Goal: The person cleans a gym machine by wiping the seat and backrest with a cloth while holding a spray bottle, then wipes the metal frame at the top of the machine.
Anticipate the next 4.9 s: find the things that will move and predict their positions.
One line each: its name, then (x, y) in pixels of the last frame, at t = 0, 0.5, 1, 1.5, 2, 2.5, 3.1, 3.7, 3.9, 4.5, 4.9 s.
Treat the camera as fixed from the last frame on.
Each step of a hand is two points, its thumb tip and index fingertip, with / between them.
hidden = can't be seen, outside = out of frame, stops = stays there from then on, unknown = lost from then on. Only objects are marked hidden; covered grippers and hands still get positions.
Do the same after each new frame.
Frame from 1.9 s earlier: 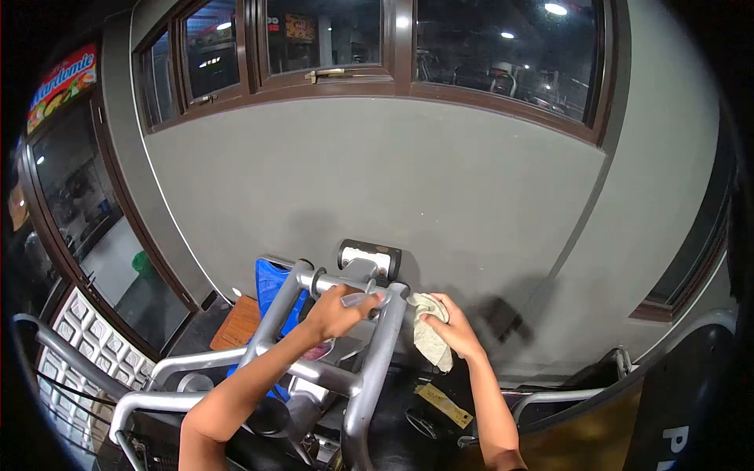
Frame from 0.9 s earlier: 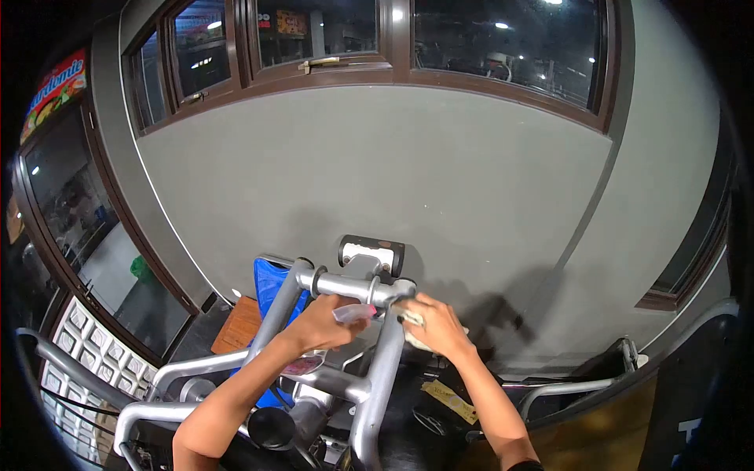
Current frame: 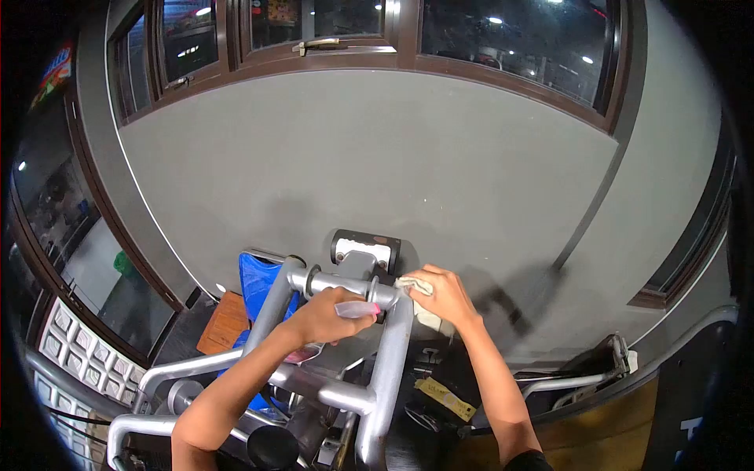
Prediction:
cream cleaning cloth: (423, 301) (421, 300) (430, 300) (421, 323) (419, 293) (417, 332) (428, 350) (396, 303) (420, 339) (410, 305) (412, 337)
clear spray bottle with pink nozzle: (324, 334) (344, 332) (347, 332) (345, 333) (338, 328) (330, 328) (315, 334) (311, 335) (310, 335) (310, 336) (304, 333)
left hand: (373, 314)/(368, 308) (383, 323)/(379, 315) (381, 323)/(370, 322) (379, 322)/(372, 317) (374, 319)/(365, 317) (363, 322)/(357, 316) (361, 340)/(361, 331) (359, 340)/(356, 331) (358, 337)/(356, 329) (357, 337)/(355, 328) (353, 330)/(351, 320)
right hand: (411, 291)/(406, 277) (409, 288)/(404, 278) (421, 266)/(416, 265) (423, 295)/(418, 289) (421, 288)/(418, 276) (417, 323)/(417, 307) (411, 324)/(398, 309) (392, 310)/(383, 293) (391, 321)/(388, 310) (379, 278)/(392, 277) (393, 317)/(387, 295)

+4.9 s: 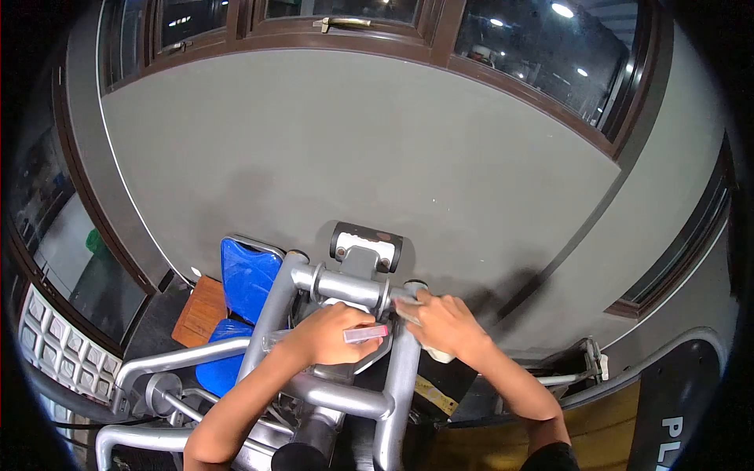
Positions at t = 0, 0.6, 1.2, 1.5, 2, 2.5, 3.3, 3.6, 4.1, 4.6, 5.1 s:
cream cleaning cloth: (429, 341) (430, 345) (437, 372) (435, 352) (421, 362) (415, 385) (418, 398) (417, 388) (421, 378) (427, 369) (418, 376)
clear spray bottle with pink nozzle: (323, 341) (312, 352) (314, 378) (319, 387) (320, 395) (317, 394) (317, 392) (315, 390) (301, 390) (292, 392) (291, 396)
left hand: (379, 338)/(373, 327) (378, 356)/(369, 346) (379, 392)/(370, 367) (377, 395)/(368, 378) (374, 397)/(372, 383) (373, 398)/(366, 380) (377, 404)/(363, 377) (374, 404)/(367, 379) (361, 402)/(357, 385) (362, 405)/(352, 388) (367, 411)/(355, 386)
right hand: (410, 321)/(403, 298) (400, 331)/(402, 318) (422, 364)/(403, 350) (429, 335)/(420, 313) (423, 350)/(421, 331) (419, 359)/(404, 357) (417, 387)/(416, 367) (413, 385)/(405, 366) (393, 375)/(388, 364) (381, 358)/(391, 347) (408, 373)/(395, 359)

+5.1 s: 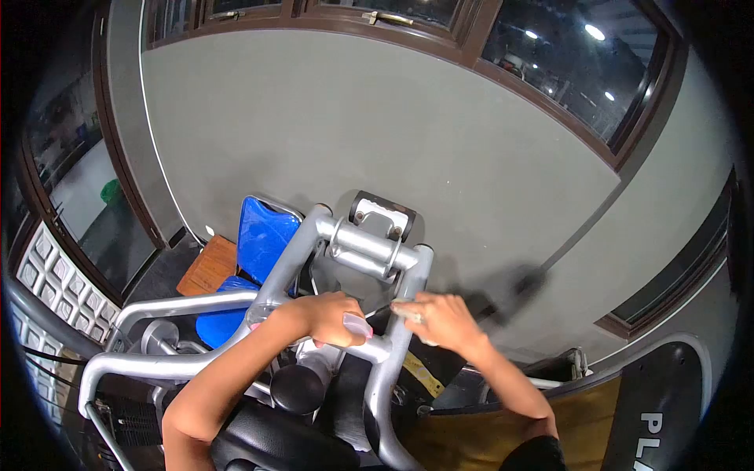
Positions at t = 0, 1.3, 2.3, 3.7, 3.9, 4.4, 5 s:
cream cleaning cloth: (417, 324) (411, 369) (405, 368) (366, 343) (331, 339) (349, 328) (336, 319)
clear spray bottle with pink nozzle: (302, 321) (298, 326) (260, 319) (244, 320) (242, 317) (233, 314) (222, 310)
left hand: (370, 340)/(360, 323) (358, 345)/(349, 334) (323, 321)/(320, 315) (309, 323)/(305, 317) (303, 322)/(301, 316) (291, 312)/(292, 307) (280, 306)/(281, 301)
right hand: (409, 319)/(399, 305) (405, 346)/(401, 325) (379, 343)/(375, 329) (331, 341)/(316, 335) (340, 347)/(325, 341) (303, 310)/(286, 303) (310, 306)/(293, 295)

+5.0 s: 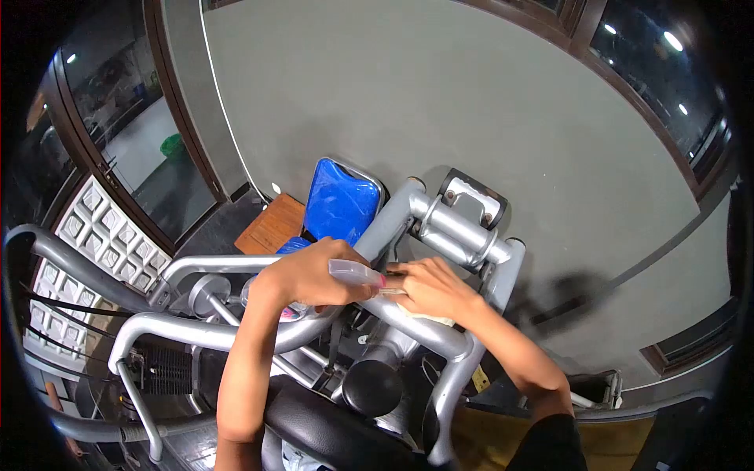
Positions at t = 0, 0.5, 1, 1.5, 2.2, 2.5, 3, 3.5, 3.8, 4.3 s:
cream cleaning cloth: (422, 310) (425, 318) (394, 319) (430, 328) (483, 289) (487, 277) (432, 303) (426, 316) (424, 305) (433, 305)
clear spray bottle with pink nozzle: (297, 291) (293, 290) (297, 292) (305, 290) (352, 257) (355, 254) (341, 267) (336, 268) (337, 262) (332, 261)
left hand: (369, 295)/(368, 287) (361, 288)/(358, 286) (366, 289)/(368, 282) (369, 287)/(372, 281) (436, 284)/(412, 267) (431, 274)/(412, 258) (406, 286)/(404, 282) (405, 284)/(390, 282) stops
right hand: (395, 292)/(377, 277) (387, 291)/(390, 277) (390, 318)/(378, 308) (413, 323)/(394, 310) (474, 265)/(471, 248) (476, 262)/(473, 236) (422, 299)/(415, 282) (407, 290)/(406, 290) (410, 285)/(413, 283) (424, 305)/(436, 302)

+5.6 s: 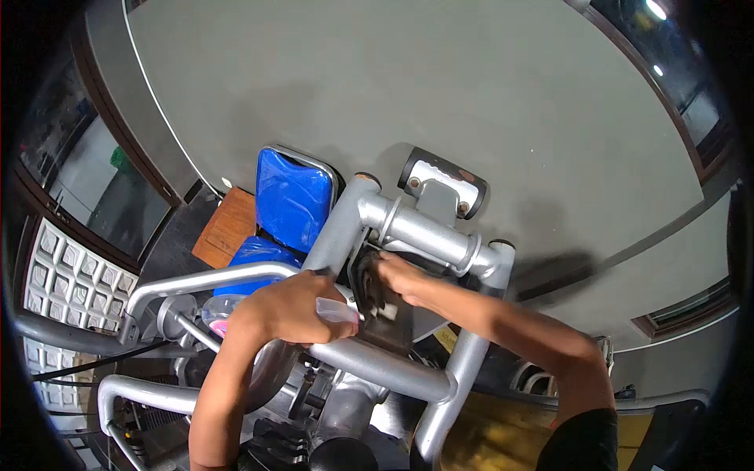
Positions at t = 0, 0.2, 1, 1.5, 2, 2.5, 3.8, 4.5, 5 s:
cream cleaning cloth: (377, 291) (375, 290) (419, 311) (435, 333) (387, 255) (401, 271) (421, 239) (427, 259) (503, 231)
clear spray bottle with pink nozzle: (259, 316) (259, 315) (263, 314) (261, 314) (258, 313) (257, 313) (319, 299) (358, 261) (385, 251)
left hand: (353, 329)/(343, 317) (349, 331)/(339, 313) (350, 328)/(342, 318) (349, 330)/(334, 315) (349, 327)/(330, 318) (350, 324)/(325, 316) (406, 281)/(400, 280) (449, 224)/(421, 250) (460, 192)/(422, 204)
right hand: (369, 263)/(364, 261) (366, 255)/(371, 258) (417, 306)/(418, 299) (415, 325)/(430, 309) (402, 271)/(398, 255) (419, 280)/(413, 264) (418, 229)/(424, 207) (433, 280)/(426, 248) (504, 225)/(492, 200)

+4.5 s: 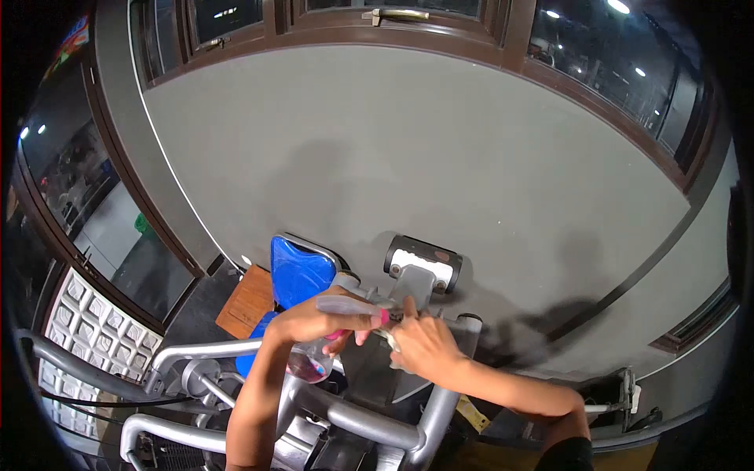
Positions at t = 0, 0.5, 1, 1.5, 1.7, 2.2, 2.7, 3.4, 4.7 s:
cream cleaning cloth: (394, 337) (458, 309) (425, 302) (411, 291) (418, 291) (423, 293) (427, 290) (447, 279) (449, 274)
clear spray bottle with pink nozzle: (320, 345) (351, 335) (363, 330) (370, 327) (369, 324) (369, 324) (370, 327) (369, 325) (378, 323)
left hand: (381, 319)/(369, 335) (407, 286)/(384, 296) (406, 294)/(404, 293) (406, 290)/(402, 301) (403, 291)/(399, 304) (396, 294)/(393, 304) (404, 315)/(396, 314) (401, 301)/(394, 311) (400, 297)/(396, 311)
right hand: (399, 354)/(393, 328) (457, 303)/(448, 283) (413, 294)/(406, 277) (405, 296)/(399, 277) (420, 290)/(410, 272) (425, 298)/(413, 279) (424, 291)/(407, 278) (447, 277)/(443, 257) (459, 268)/(465, 254)

